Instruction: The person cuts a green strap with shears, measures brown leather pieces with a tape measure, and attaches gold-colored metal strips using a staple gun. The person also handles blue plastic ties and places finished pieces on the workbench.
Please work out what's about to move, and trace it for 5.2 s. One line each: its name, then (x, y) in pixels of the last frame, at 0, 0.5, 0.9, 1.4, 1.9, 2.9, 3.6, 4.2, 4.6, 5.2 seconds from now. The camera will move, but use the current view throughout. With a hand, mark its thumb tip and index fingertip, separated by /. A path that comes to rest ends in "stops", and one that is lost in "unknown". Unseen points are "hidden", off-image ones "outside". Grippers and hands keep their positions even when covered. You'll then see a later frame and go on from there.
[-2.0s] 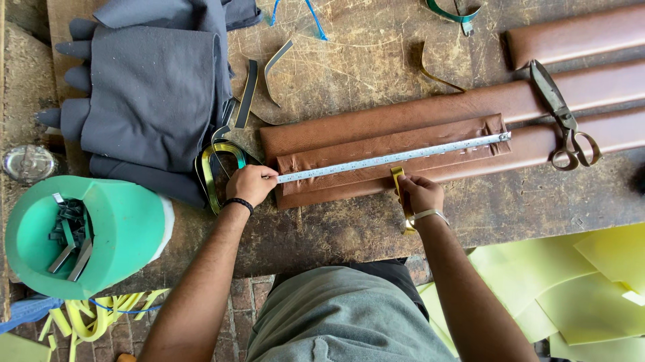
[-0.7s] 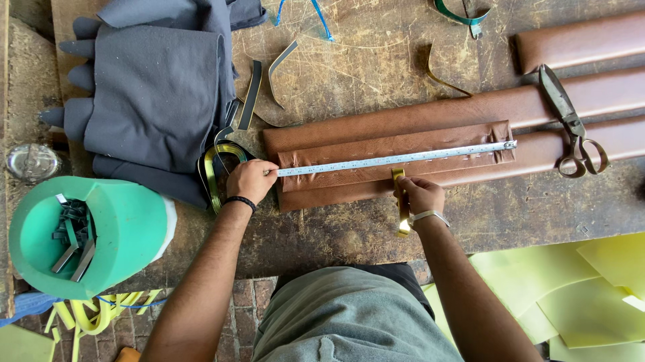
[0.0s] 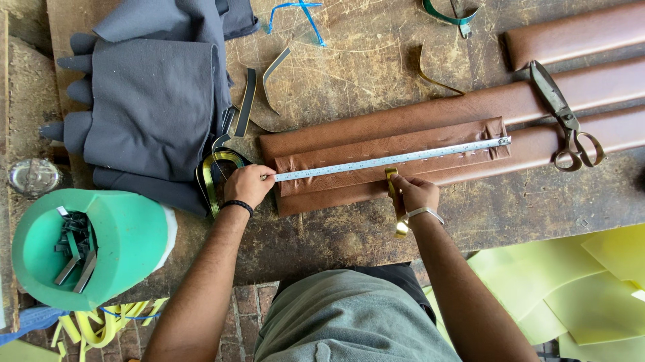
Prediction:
tape measure: (263, 179) (283, 127) (300, 113) stops
gold metal strip: (397, 202) (393, 203) (391, 202) (389, 201) (386, 203) (368, 201) (384, 199) (399, 216) (399, 216) (392, 200)
blue pneumatic staple gun: (641, 179) (641, 179) (641, 179) (641, 179) (641, 179) outside (491, 228) (420, 199) (419, 197) (506, 204)
left hand: (273, 177)/(274, 175) (294, 122)/(297, 121) (310, 109)/(312, 107) (377, 164)/(359, 129) (381, 179)/(363, 138) (360, 178)/(344, 140) (374, 175)/(359, 136) (400, 172)/(376, 134) (398, 175)/(376, 134) (384, 194)/(367, 138)
right hand: (395, 175)/(396, 181) (393, 175)/(393, 183) (389, 176)/(389, 185) (387, 176)/(387, 185) (385, 175)/(382, 182) (644, 206)/outside (471, 242)/(477, 246) (413, 214)/(415, 219) (411, 212)/(416, 215) (480, 218)/(516, 195)

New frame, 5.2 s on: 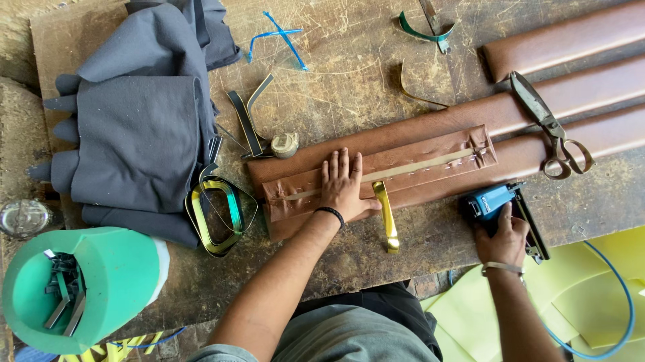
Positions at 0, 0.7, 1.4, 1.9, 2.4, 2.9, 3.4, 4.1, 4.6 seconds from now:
short brown leather panel: (380, 173) (376, 153) (369, 149) (381, 165) (379, 162) (379, 163) (377, 161) (378, 164) (375, 170)
gold metal strip: (386, 215) (373, 174) (366, 158) (374, 175) (370, 169) (371, 169) (370, 163) (369, 163) (368, 170)
blue pneumatic staple gun: (501, 213) (503, 222) (503, 222) (503, 222) (503, 222) (503, 222) (503, 216) (516, 220) (516, 220)
left hand: (378, 209)/(356, 155) (360, 166)/(347, 164) (343, 172)/(356, 136) (363, 187)/(376, 167) (361, 180)/(375, 158) (373, 161)/(372, 163) (366, 162)/(372, 160) (365, 170)/(368, 161) (374, 175)/(362, 174)
right hand: (477, 227)/(511, 202) (378, 181)/(365, 191) (368, 172)/(357, 184) (376, 174)/(363, 180) (377, 162)/(365, 168) (371, 165)/(363, 172) (478, 213)/(496, 207) (371, 160)/(373, 152) (369, 165)/(367, 158)

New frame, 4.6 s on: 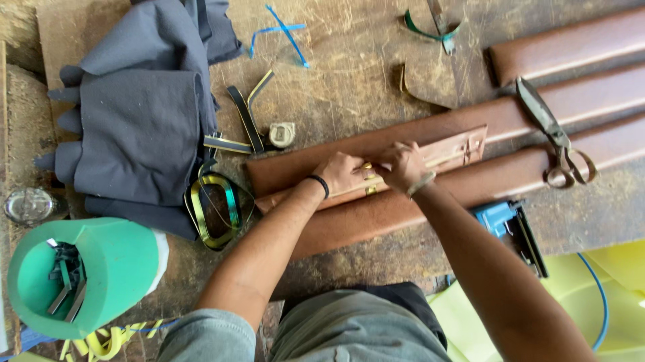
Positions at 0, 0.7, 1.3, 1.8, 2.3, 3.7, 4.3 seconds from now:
short brown leather panel: (373, 171) (372, 168) (371, 167) (375, 167) (383, 169) (377, 151) (370, 43)
short brown leather panel: (582, 41) (582, 41) (582, 41) (582, 41) (582, 41) (582, 41) (627, 35)
gold metal strip: (368, 169) (370, 170) (369, 168) (374, 165) (381, 173) (370, 153) (365, 48)
blue pneumatic staple gun: (510, 227) (510, 227) (430, 218) (390, 198) (459, 217) (508, 231) (508, 231)
left hand: (373, 174)/(362, 173) (366, 171)/(373, 167) (368, 167)/(374, 164) (376, 165)/(381, 165) (380, 178)/(381, 163) (365, 156)/(373, 146) (368, 74)/(365, 39)
right hand: (368, 164)/(367, 156) (450, 197)/(463, 192) (421, 238)/(426, 234) (391, 217)/(401, 222) (446, 232)/(463, 228) (506, 113)/(512, 87) (508, 96)/(509, 51)

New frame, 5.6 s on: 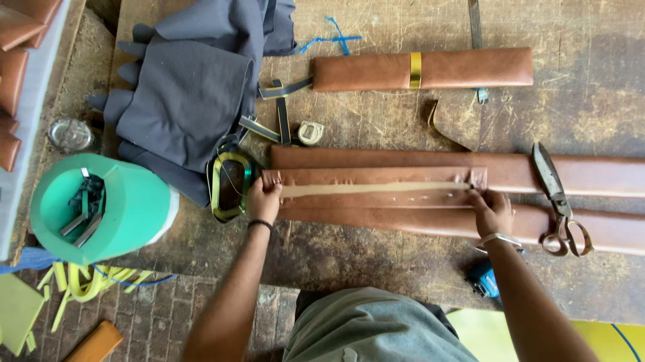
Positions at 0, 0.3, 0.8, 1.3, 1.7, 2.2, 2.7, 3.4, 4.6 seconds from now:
tape measure: (310, 133) (310, 133) (315, 130) (365, 200) (266, 193) (264, 194) (263, 191) (263, 190) (337, 138)
short brown leather panel: (375, 188) (384, 197) stops
gold metal strip: (438, 131) (438, 131) (429, 127) (383, 191) (508, 190) (501, 188) (380, 242) (381, 237) (377, 234)
left hand: (280, 181)/(272, 183) (284, 186)/(270, 171) (322, 141)/(319, 113) (380, 216)/(367, 172) (276, 195)/(276, 190) (274, 190)/(276, 187) (273, 186)/(278, 187) (274, 188)/(277, 186) (374, 195)/(370, 168)
right hand: (470, 189)/(478, 193) (479, 172)/(501, 162) (429, 140)/(436, 129) (376, 204)/(376, 200) (490, 188)/(501, 190) (505, 180)/(502, 186) (386, 214)/(380, 213) (387, 208)/(383, 213) (378, 208)/(372, 214)

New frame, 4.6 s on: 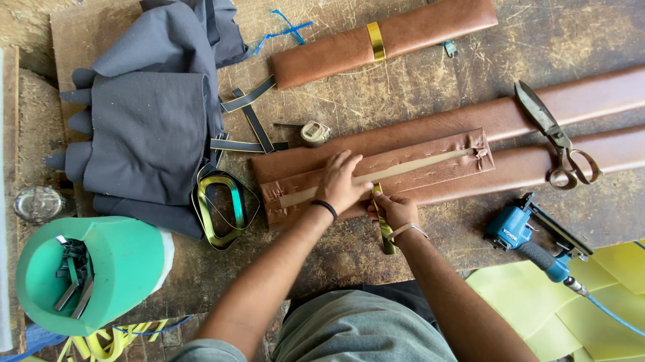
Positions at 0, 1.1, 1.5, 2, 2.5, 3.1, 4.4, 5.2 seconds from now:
short brown leather panel: (379, 174) (379, 174) (379, 174) (379, 174) (379, 174) (379, 174) (380, 172) (374, 188)
gold metal strip: (383, 219) (389, 217) (395, 228) (399, 228) (392, 225) (389, 224) (379, 202) (370, 193)
blue pneumatic staple gun: (531, 235) (466, 228) (405, 212) (406, 209) (405, 210) (401, 210) (491, 228) (491, 228)
left hand: (369, 181)/(358, 155) (378, 187)/(363, 153) (382, 185)/(370, 153) (385, 187)/(371, 152) (383, 204)/(375, 206) (383, 199)/(380, 191) (356, 195)/(351, 162) (355, 179)/(346, 180)
right hand: (377, 192)/(373, 201) (458, 244)/(474, 227) (408, 221)/(410, 226) (410, 217)/(412, 223) (405, 217)/(407, 221) (400, 219)/(405, 222) (377, 208)/(367, 212) (369, 193)/(360, 202)

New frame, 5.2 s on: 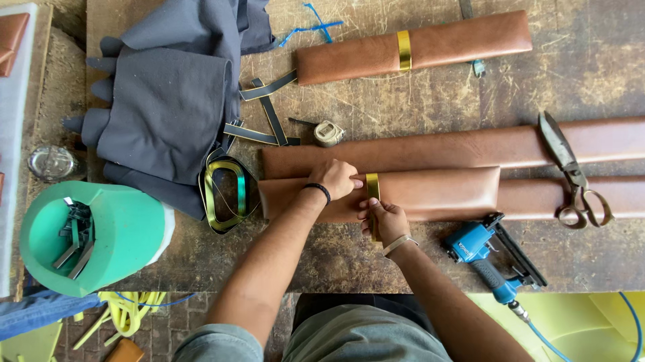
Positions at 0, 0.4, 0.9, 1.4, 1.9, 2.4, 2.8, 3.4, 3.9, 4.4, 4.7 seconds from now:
short brown leather panel: (379, 196) (381, 200) (382, 199) (388, 185) (384, 173) (379, 167) (379, 167) (386, 169) (389, 163) (448, 52) (434, 89)
gold metal strip: (374, 199) (375, 205) (378, 204) (381, 189) (377, 177) (373, 169) (374, 170) (384, 169) (387, 165) (416, 117) (433, 87)
blue pneumatic staple gun: (490, 254) (490, 254) (490, 254) (490, 254) (490, 254) (487, 247) (454, 238) (392, 196) (455, 248) (541, 268) outside
left hand: (361, 183)/(352, 182) (354, 207)/(362, 178) (371, 222)/(375, 179) (363, 197)/(383, 180) (379, 176)/(382, 169) (377, 163)/(372, 163) (380, 161)/(373, 162) (392, 160)/(386, 165) (393, 156)/(387, 158) (458, 73)/(464, 39) (436, 172)/(448, 131)
right hand: (373, 199)/(363, 207) (373, 203)/(364, 211) (381, 221)/(371, 229) (383, 194)/(372, 203) (373, 175)/(365, 178) (470, 254)/(500, 242) (434, 257)/(448, 253) (391, 221)/(402, 211) (445, 269)/(460, 253) (530, 293)/(547, 258) (628, 291)/outside

